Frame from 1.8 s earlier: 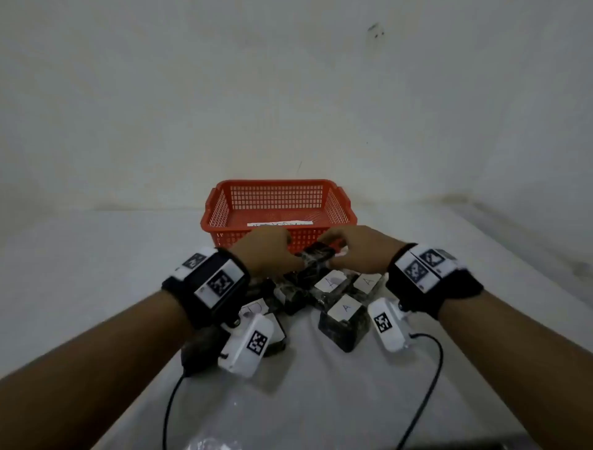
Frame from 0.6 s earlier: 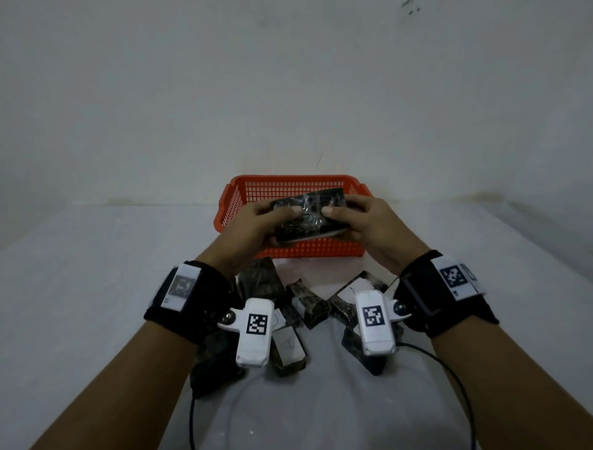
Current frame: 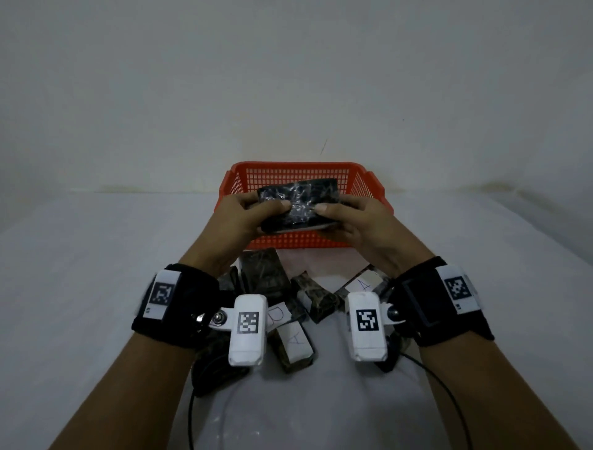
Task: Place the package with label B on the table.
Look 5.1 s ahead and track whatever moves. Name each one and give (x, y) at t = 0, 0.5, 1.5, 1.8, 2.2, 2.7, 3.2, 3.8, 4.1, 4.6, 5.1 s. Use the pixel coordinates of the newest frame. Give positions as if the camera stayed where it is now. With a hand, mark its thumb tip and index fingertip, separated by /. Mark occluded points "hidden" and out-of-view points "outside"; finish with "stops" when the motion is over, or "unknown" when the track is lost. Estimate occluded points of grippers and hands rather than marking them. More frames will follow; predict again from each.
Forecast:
dark wrapped box labelled B: (298, 205) (301, 219) (308, 230) (308, 230) (305, 226) (308, 232) (310, 230) (311, 227) (312, 235) (309, 225) (310, 215)
left hand: (287, 202)/(286, 209) (287, 224)/(290, 207) (294, 225)/(293, 211) (295, 232)/(291, 211) (291, 247)/(284, 203) (293, 229)/(292, 210) (295, 231)/(294, 211) (300, 251)/(291, 204) (299, 227)/(301, 218) (297, 229)/(297, 214) (304, 250)/(295, 213)
right hand: (316, 209)/(313, 206) (313, 219)/(313, 204) (322, 232)/(318, 216) (319, 237)/(321, 213) (326, 226)/(318, 219) (320, 227)/(315, 220) (319, 239)/(319, 215) (332, 219)/(318, 218) (327, 233)/(317, 221) (334, 229)/(323, 214) (341, 207)/(317, 203)

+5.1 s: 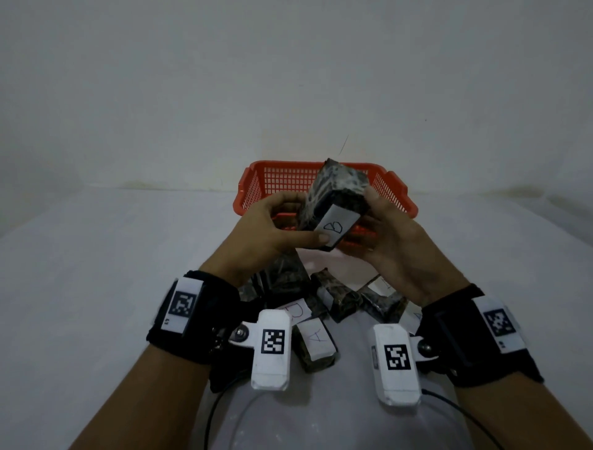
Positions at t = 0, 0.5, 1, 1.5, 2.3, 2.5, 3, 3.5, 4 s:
dark wrapped box labelled B: (334, 203) (341, 218) (339, 229) (331, 227) (332, 228) (337, 215) (339, 228) (332, 229) (356, 231)
left hand: (327, 239)/(317, 202) (339, 213)/(340, 212) (336, 217)/(343, 214) (327, 233)/(319, 194) (330, 251)/(321, 198) (341, 248)/(320, 175) (339, 233)/(328, 201) (327, 252)/(319, 189) (335, 274)/(351, 186)
right hand: (368, 193)/(340, 193) (345, 219)/(333, 211) (346, 217)/(330, 212) (351, 208)/(329, 204) (354, 205)/(338, 212) (351, 211)/(339, 213) (350, 221)/(343, 199) (350, 226)/(343, 192) (363, 204)/(351, 200)

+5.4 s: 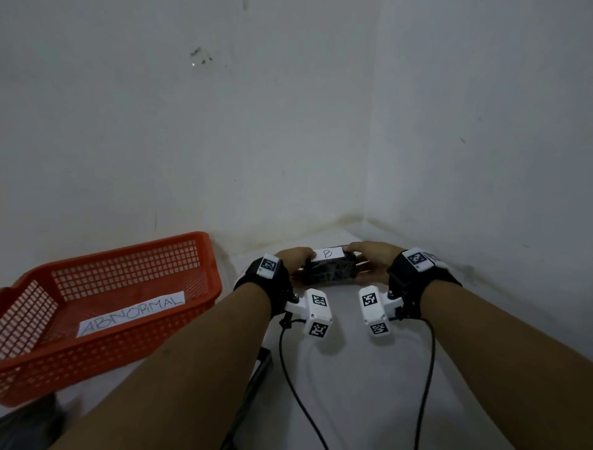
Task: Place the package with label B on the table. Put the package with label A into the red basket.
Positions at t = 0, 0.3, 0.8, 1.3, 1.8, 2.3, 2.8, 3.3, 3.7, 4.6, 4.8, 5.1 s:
left hand: (317, 258)/(314, 265) (320, 260)/(314, 266) (313, 256)/(306, 264) (241, 264)/(229, 278) outside outside/(1, 411) outside/(0, 402) outside outside outside outside outside
right hand: (344, 251)/(344, 258) (346, 258)/(348, 264) (354, 250)/(363, 259) (255, 265)/(274, 228) outside/(12, 344) outside outside outside outside outside outside outside/(3, 361)

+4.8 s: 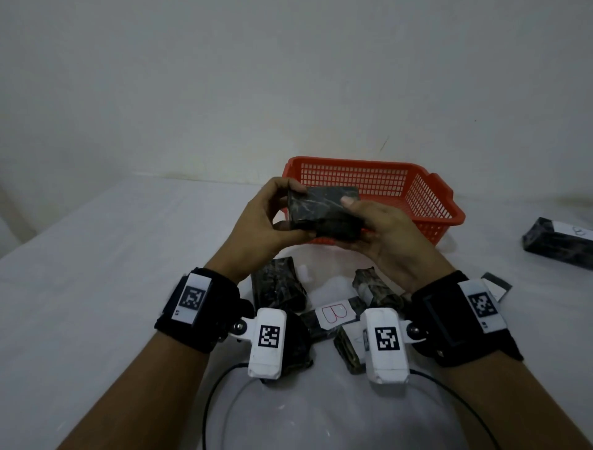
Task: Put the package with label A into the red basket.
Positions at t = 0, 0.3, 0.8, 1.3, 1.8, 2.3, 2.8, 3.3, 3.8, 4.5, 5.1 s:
dark package with bold black A label: (323, 212) (326, 218) (326, 221) (324, 222) (331, 222) (326, 222) (332, 224) (325, 225) (329, 210) (331, 222) (334, 223)
left hand: (312, 236)/(301, 194) (310, 215)/(312, 200) (311, 220)/(310, 198) (309, 235)/(308, 204) (315, 218)/(316, 208) (313, 227)/(307, 199) (319, 222)/(319, 200) (307, 221)/(312, 206) (311, 228)/(308, 197) (324, 222)/(330, 207) (327, 250)/(314, 187)
right hand: (346, 203)/(337, 207) (342, 216)/(340, 206) (336, 227)/(339, 211) (345, 209)/(334, 215) (338, 221)/(340, 207) (330, 235)/(338, 202) (344, 214)/(338, 208) (337, 222)/(334, 211) (352, 198)/(335, 204) (342, 215)/(329, 212) (347, 205)/(333, 214)

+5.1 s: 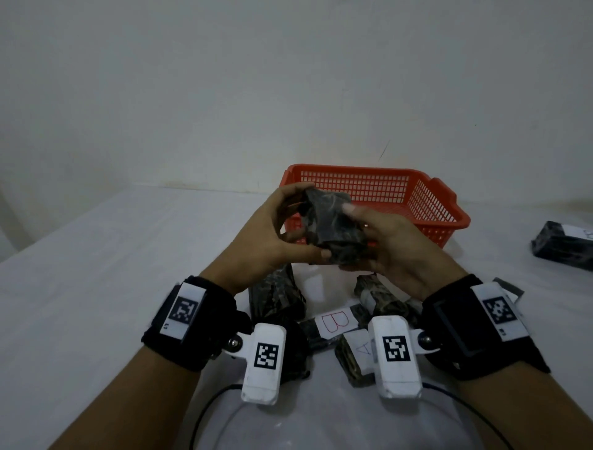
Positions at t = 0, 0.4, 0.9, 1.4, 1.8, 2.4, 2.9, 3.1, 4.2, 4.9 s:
dark package with bold black A label: (332, 225) (321, 225) (332, 218) (334, 226) (330, 245) (358, 201) (353, 170) (349, 148) (330, 192) (331, 193)
left hand: (324, 254)/(311, 190) (308, 218)/(306, 186) (322, 214)/(323, 202) (324, 244)/(316, 193) (303, 260)/(329, 197) (331, 187)/(333, 195) (329, 162)/(328, 167) (329, 141)/(327, 147) (313, 183)/(309, 187) (311, 187)/(310, 183)
right hand: (345, 206)/(331, 217) (335, 211)/(331, 198) (340, 217)/(339, 198) (342, 233)/(330, 206) (348, 206)/(336, 216) (368, 191)/(361, 190) (363, 166)/(362, 174) (354, 143)/(360, 151) (335, 188)/(344, 192) (331, 189)/(341, 193)

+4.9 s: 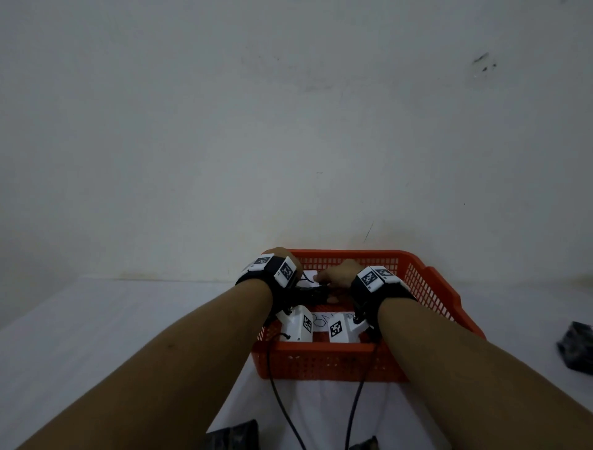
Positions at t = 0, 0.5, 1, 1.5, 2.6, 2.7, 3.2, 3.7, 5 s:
small camouflage wrapped package: (368, 444) (368, 444) (368, 444) (368, 444) (363, 368) (364, 354) (354, 335) (352, 351) (357, 362)
left hand: (288, 279)/(286, 275) (299, 211)/(282, 219) (308, 328)/(302, 290) outside/(351, 413) (349, 384)/(348, 386) (349, 374)/(350, 368) (345, 373)/(344, 338) (334, 387)/(338, 358) (335, 391)/(342, 368)
right hand: (312, 280)/(324, 285) (320, 218)/(332, 209) (336, 320)/(351, 252) outside/(369, 415) (387, 396)/(385, 367) (386, 375)/(382, 358) (378, 357)/(374, 329) (375, 383)/(369, 348) (381, 405)/(377, 363)

